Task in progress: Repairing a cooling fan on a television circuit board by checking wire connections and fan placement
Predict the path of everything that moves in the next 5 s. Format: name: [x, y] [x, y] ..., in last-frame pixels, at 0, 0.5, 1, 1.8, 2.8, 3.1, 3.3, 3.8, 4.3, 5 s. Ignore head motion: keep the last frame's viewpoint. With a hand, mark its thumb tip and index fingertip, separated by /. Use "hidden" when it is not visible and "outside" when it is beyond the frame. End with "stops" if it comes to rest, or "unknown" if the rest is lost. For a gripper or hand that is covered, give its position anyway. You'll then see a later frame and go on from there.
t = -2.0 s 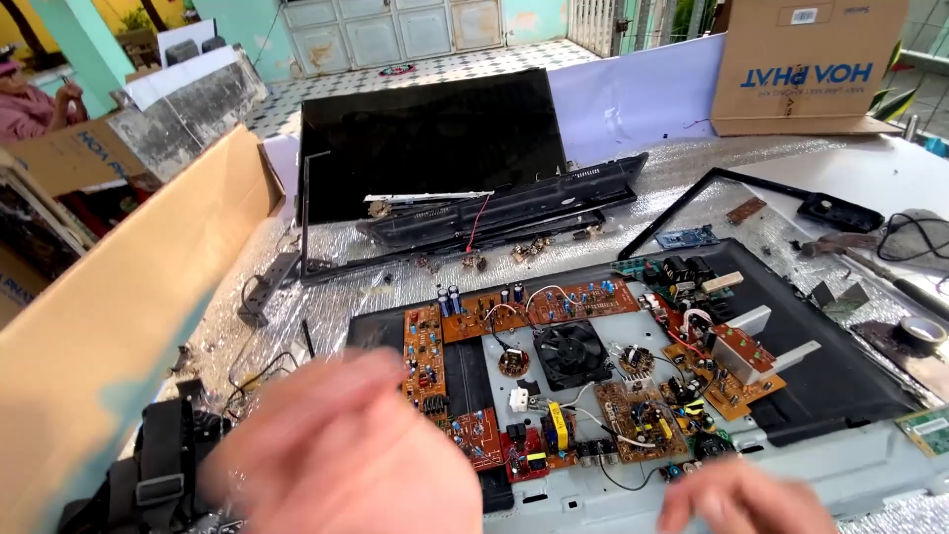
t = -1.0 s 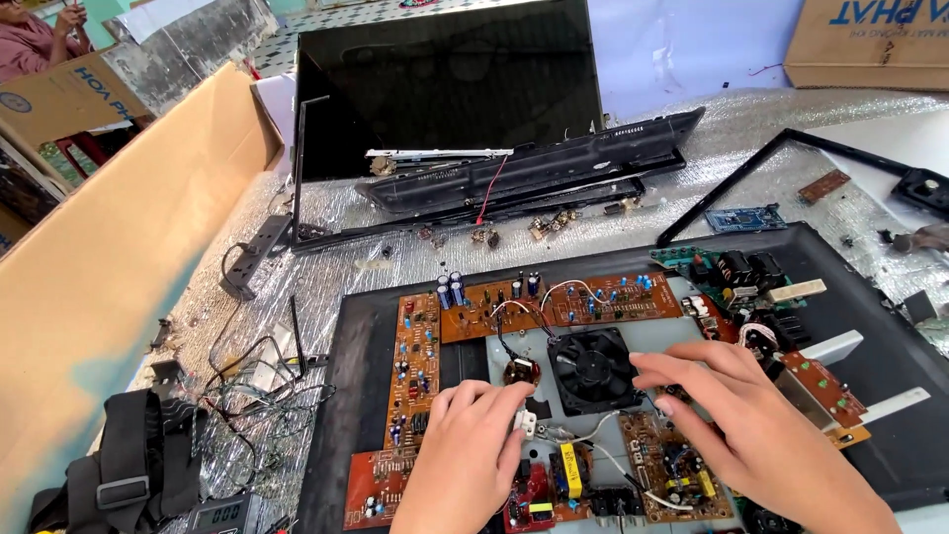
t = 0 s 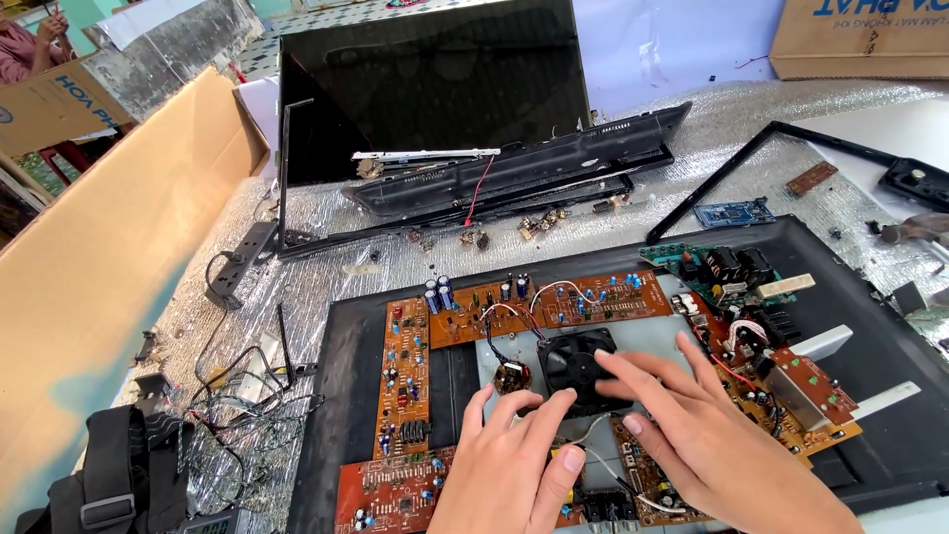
right hand: [629, 418]/[598, 350] [614, 424]/[602, 339] [601, 448]/[596, 341] [606, 443]/[597, 346] [604, 455]/[592, 354] [604, 448]/[600, 350] [605, 444]/[593, 357] [607, 441]/[600, 356] [603, 452]/[588, 368] [600, 458]/[585, 365]

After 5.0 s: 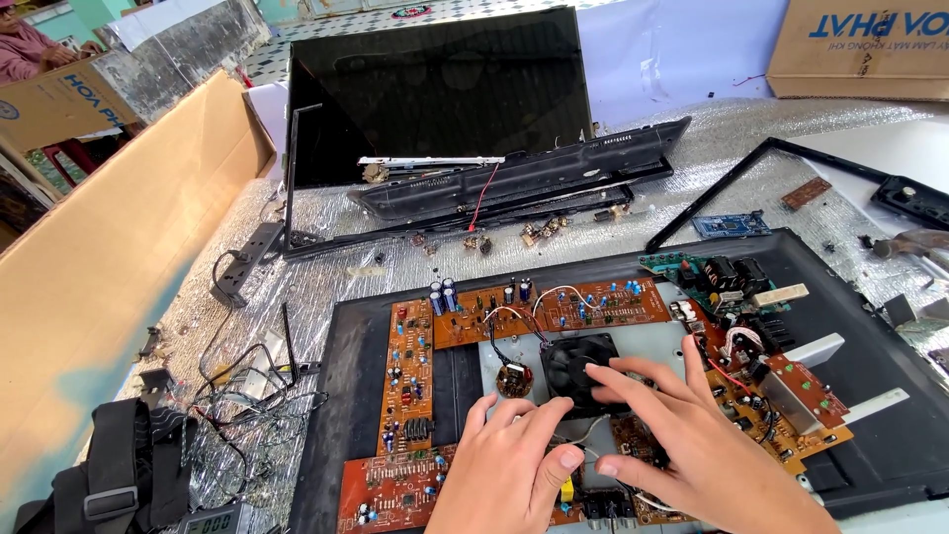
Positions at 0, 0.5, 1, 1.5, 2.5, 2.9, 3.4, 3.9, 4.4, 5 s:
right hand: [597, 455]/[585, 365] [596, 457]/[589, 361] [594, 454]/[588, 355] [567, 458]/[564, 354] [578, 455]/[593, 328] [577, 464]/[584, 335] [572, 464]/[575, 339] [582, 469]/[585, 342] [566, 459]/[571, 337] [566, 464]/[569, 341]

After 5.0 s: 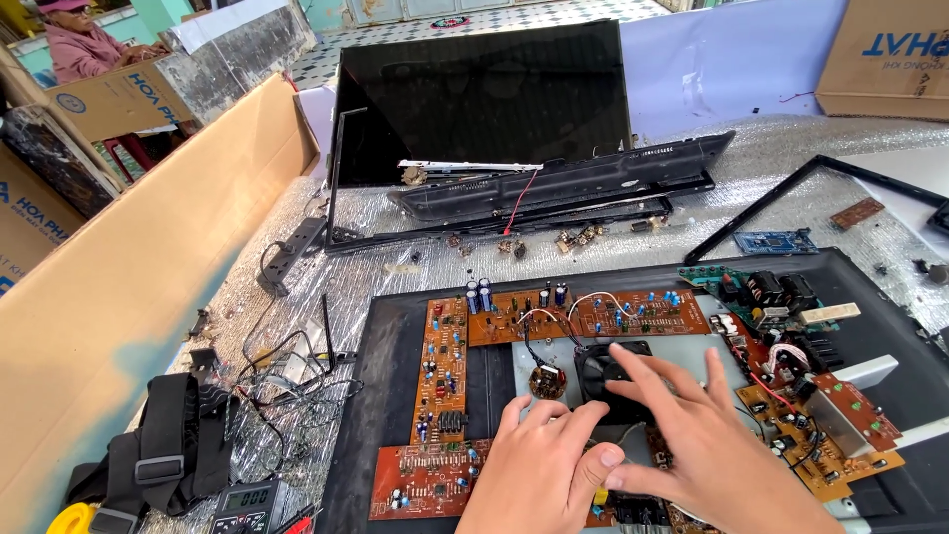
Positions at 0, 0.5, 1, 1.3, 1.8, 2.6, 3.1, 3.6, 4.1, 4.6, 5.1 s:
right hand: [600, 468]/[608, 345] [602, 461]/[614, 345] [609, 444]/[616, 346] [599, 461]/[600, 354] [600, 460]/[605, 350] [604, 454]/[618, 344] [606, 448]/[617, 344] [602, 456]/[605, 350] [598, 459]/[598, 358] [604, 454]/[608, 355] [609, 448]/[615, 348]

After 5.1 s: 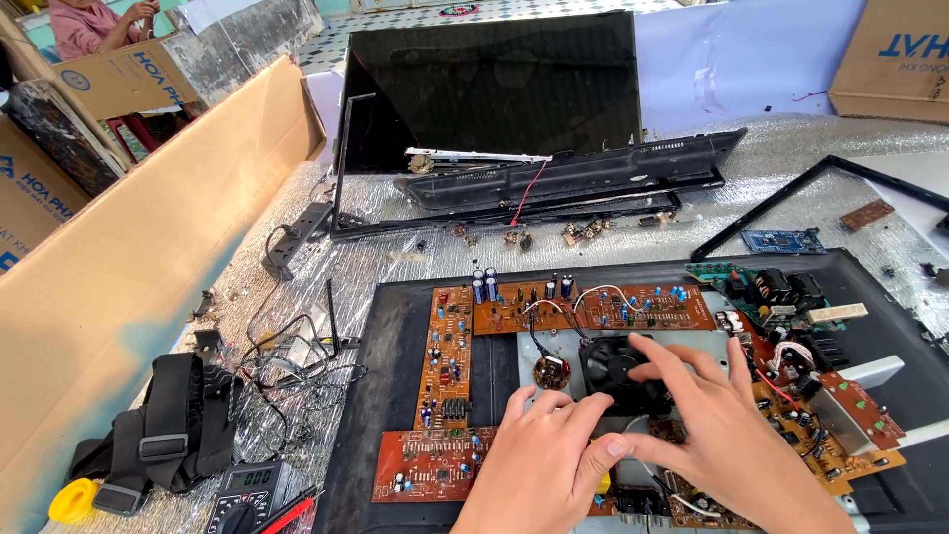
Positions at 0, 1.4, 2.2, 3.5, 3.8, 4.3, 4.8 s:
right hand: [614, 437]/[623, 340] [616, 439]/[624, 338] [620, 432]/[627, 343] [617, 437]/[616, 345] [630, 423]/[633, 332] [621, 438]/[624, 344] [626, 441]/[619, 365]

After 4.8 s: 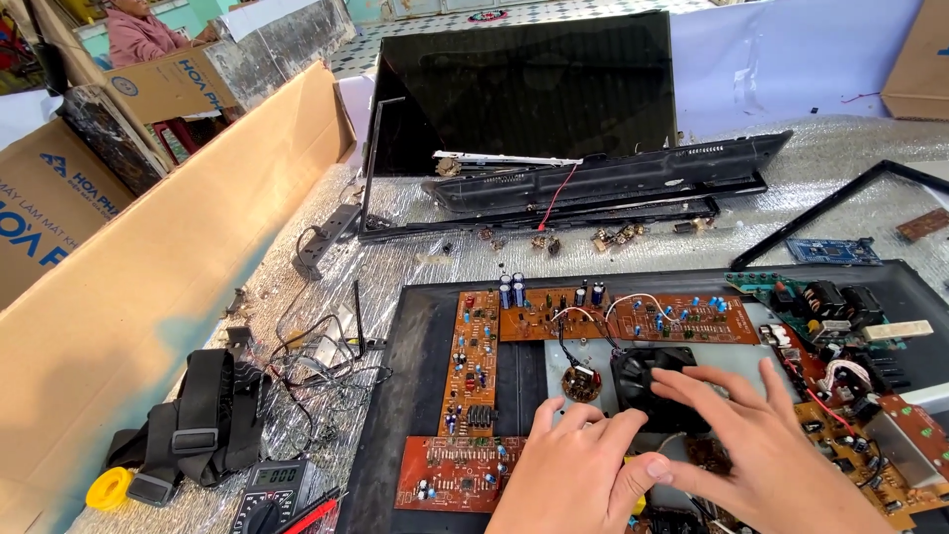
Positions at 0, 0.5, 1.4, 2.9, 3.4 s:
left hand: [662, 450]/[643, 425] [636, 429]/[626, 402] [561, 412]/[573, 381] [555, 456]/[599, 395] [558, 453]/[598, 398]
right hand: [660, 458]/[653, 377] [786, 430]/[793, 481] [775, 470]/[782, 510] [761, 485]/[760, 517] [766, 492]/[752, 514]

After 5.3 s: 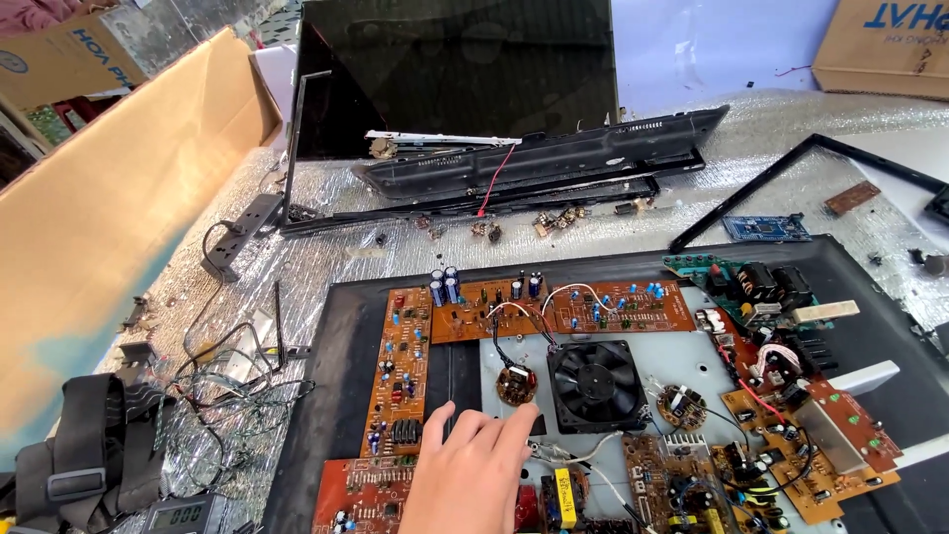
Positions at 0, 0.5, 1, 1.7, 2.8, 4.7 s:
left hand: [527, 457]/[532, 414] [525, 459]/[530, 415] [522, 455]/[528, 413] outside/[615, 508] outside outside

